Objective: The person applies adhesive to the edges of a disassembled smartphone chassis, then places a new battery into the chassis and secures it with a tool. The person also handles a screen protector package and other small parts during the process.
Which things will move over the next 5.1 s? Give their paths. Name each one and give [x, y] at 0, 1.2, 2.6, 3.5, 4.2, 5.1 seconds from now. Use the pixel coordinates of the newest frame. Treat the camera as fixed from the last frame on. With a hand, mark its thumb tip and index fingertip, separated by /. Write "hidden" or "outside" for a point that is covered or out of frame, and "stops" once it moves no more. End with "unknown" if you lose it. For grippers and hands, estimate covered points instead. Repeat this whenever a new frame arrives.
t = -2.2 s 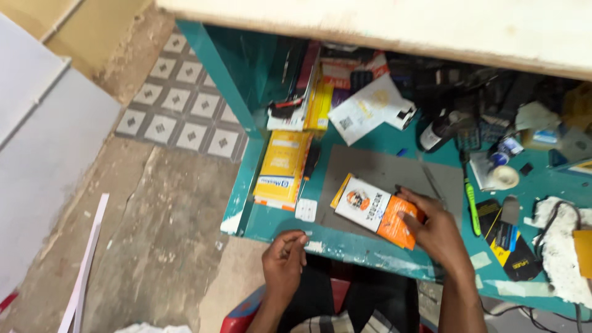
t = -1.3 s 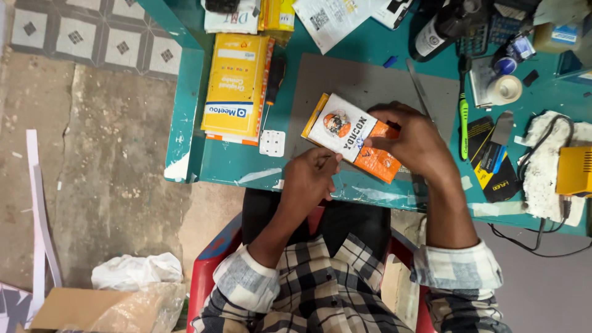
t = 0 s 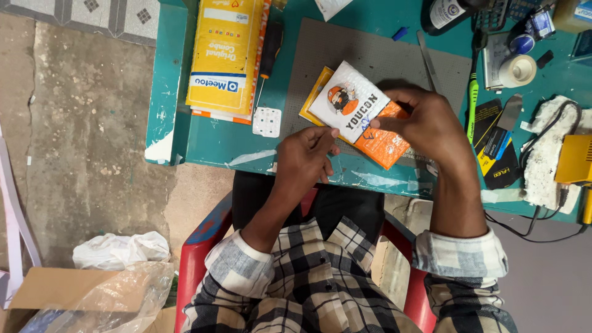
white and orange YOUCON package: [364, 115] [367, 49] stops
white phone battery: [497, 60] [497, 60] [397, 186] [383, 121] [368, 113] [364, 115]
left hand: [338, 132]/[338, 136] [331, 139]/[331, 142] [372, 192]/[368, 191] [326, 118]/[322, 96] [326, 119]/[323, 97] [324, 123]/[332, 105]
right hand: [373, 126]/[379, 102] [487, 88]/[507, 78] [377, 219]/[395, 186] [381, 157]/[387, 133] [370, 147]/[371, 124] [364, 149]/[364, 126]

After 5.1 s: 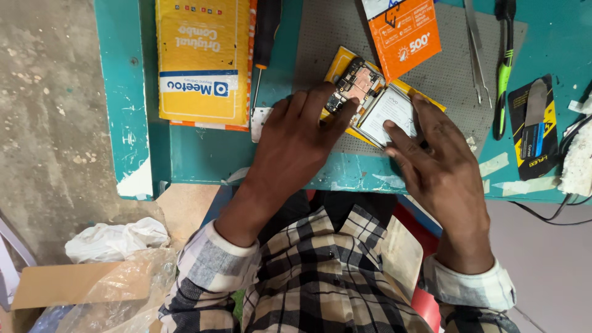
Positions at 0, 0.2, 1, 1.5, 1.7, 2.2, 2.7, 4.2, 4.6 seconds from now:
long metal tweezers: [476, 52] [476, 52] [476, 52] [476, 52] [472, 48] [442, 164] [429, 153] stops
left hand: [336, 124]/[348, 102] [347, 125]/[344, 97] [346, 126]/[350, 101] [347, 129]/[347, 101] [348, 129]/[347, 104] [349, 131]/[352, 106] [346, 132]/[349, 105] [328, 119]/[366, 106] [330, 120]/[365, 107]
right hand: [385, 153]/[387, 127] [385, 149]/[384, 124] [378, 142]/[387, 109] [479, 90]/[495, 76] [495, 91]/[496, 76] [404, 148]/[422, 147] [393, 137]/[410, 133] [386, 133]/[404, 126] [386, 137]/[402, 129]

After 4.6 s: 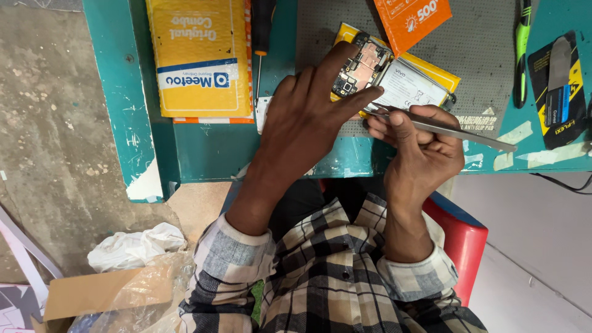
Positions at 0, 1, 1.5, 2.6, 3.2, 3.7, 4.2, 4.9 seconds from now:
long metal tweezers: [442, 129] [439, 138] [432, 143] [426, 134] [473, 144] [485, 44] [492, 43] [492, 43]
left hand: [339, 103]/[375, 85] [347, 101]/[380, 88] [343, 101]/[381, 85] [340, 102]/[382, 74] [359, 125]/[372, 63] [358, 125]/[366, 65] [359, 119]/[351, 57] [354, 124]/[351, 56]
right hand: [399, 114]/[415, 106] [396, 119]/[415, 113] [382, 123]/[403, 116] [374, 117]/[394, 111] [423, 125]/[440, 120] [476, 90]/[500, 76] [434, 126]/[438, 111] [424, 129]/[430, 116]

